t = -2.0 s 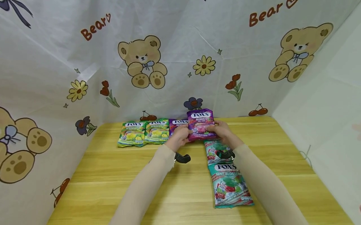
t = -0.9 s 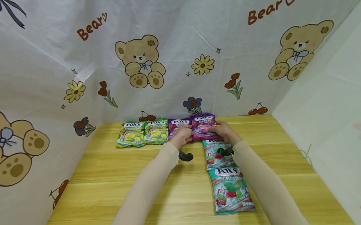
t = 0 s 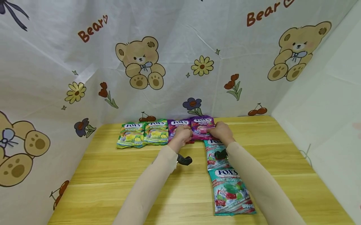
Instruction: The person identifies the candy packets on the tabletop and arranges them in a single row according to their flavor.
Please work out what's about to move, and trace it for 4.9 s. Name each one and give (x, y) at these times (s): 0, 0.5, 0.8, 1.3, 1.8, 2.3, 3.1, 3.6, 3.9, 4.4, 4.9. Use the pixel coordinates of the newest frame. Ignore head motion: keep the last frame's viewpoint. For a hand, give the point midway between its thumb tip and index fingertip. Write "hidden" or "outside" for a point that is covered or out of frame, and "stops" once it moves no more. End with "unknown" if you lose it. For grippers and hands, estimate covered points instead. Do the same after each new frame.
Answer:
teal Fox's mint blossom candy packet: (217, 154) (217, 154) (217, 154) (217, 154) (220, 152) (221, 153) (219, 147) (223, 138) (225, 136) (230, 127) (229, 127)
left hand: (194, 130) (194, 133) (195, 138) (201, 146) (209, 146) (210, 148) (210, 144) (214, 138) (217, 135) (221, 138) (221, 140)
right hand: (215, 129) (224, 130) (233, 135) (234, 144) (230, 145) (228, 147) (228, 143) (231, 139) (233, 136) (238, 128) (236, 128)

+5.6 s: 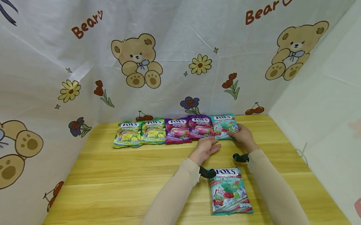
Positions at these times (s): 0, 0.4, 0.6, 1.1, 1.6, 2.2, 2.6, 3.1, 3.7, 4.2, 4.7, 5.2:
teal Fox's mint blossom candy packet: (230, 190) (230, 190) (230, 190) (230, 190) (230, 190) (230, 190) (229, 190) (228, 188) (228, 178) (226, 167) (230, 159) (236, 150)
left hand: (219, 139) (217, 143) (215, 145) (211, 151) (207, 159) (205, 169) (210, 179) (216, 181) (214, 172) (214, 164) (220, 155) (226, 151)
right hand: (237, 128) (242, 129) (243, 132) (245, 140) (246, 152) (245, 171) (244, 179) (239, 175) (237, 170) (239, 164) (241, 158) (244, 151)

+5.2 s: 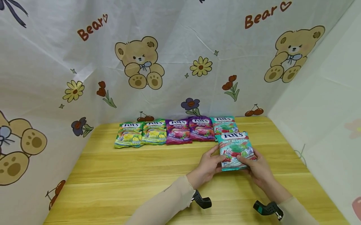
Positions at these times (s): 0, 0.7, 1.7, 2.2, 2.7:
teal Fox's mint blossom candy packet: (236, 151) (245, 137) (250, 125) (251, 125) (249, 128)
left hand: (226, 151) (235, 147) (247, 136) (250, 137) (248, 139)
right hand: (243, 151) (254, 137) (258, 123) (259, 124) (260, 128)

